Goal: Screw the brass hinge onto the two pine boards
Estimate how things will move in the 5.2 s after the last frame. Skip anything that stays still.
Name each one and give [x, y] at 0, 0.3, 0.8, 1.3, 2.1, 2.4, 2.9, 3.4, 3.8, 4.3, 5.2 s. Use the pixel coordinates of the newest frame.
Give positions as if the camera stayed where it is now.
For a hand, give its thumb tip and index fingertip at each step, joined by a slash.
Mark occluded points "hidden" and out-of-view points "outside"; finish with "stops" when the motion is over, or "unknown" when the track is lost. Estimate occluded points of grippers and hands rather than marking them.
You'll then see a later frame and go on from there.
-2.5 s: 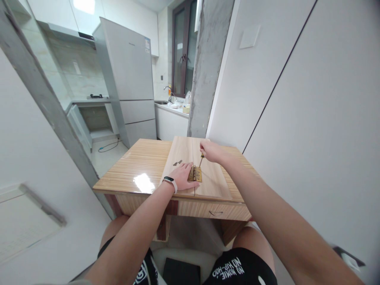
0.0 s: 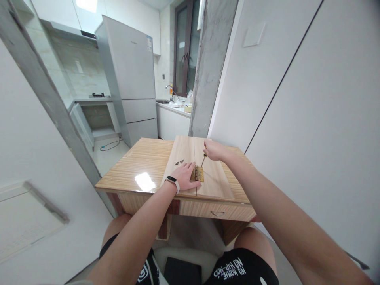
right hand: [204, 150]/[205, 148] [204, 150]/[205, 149] [203, 151]/[205, 149] [206, 150]/[206, 152] [206, 153]/[208, 154] [203, 150]/[204, 148] [205, 151]/[206, 153] [205, 153]/[205, 151] [205, 151]/[208, 156] [202, 153]/[202, 154] [206, 153]/[207, 152]

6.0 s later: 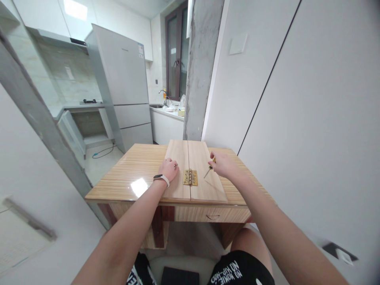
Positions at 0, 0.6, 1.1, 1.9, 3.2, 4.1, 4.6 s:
yellow and black screwdriver: [211, 167] [214, 171] [212, 172] [208, 169] [187, 158] stops
small brass screw: hidden hidden [184, 164] [187, 173] stops
left hand: [177, 167]/[177, 167] [181, 169]/[184, 171] [182, 168]/[185, 168] [185, 173]/[187, 173] stops
right hand: [210, 162]/[211, 161] [214, 166]/[215, 166] [214, 168]/[214, 167] [209, 165]/[209, 164] [187, 158]/[186, 157] [183, 152]/[186, 153] [184, 153]/[182, 151]

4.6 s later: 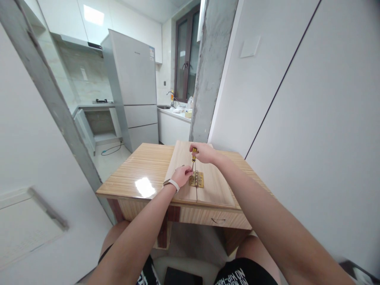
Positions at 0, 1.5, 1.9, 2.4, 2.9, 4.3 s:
left hand: [193, 173]/[192, 175] [193, 173]/[194, 174] [193, 173]/[194, 176] [194, 173]/[194, 174] [194, 172]/[195, 174] [200, 160]/[198, 158]
right hand: [193, 154]/[191, 153] [191, 151]/[194, 151] [196, 151]/[192, 151] [192, 148]/[199, 150] [192, 151]/[195, 151] [192, 149]/[199, 152]

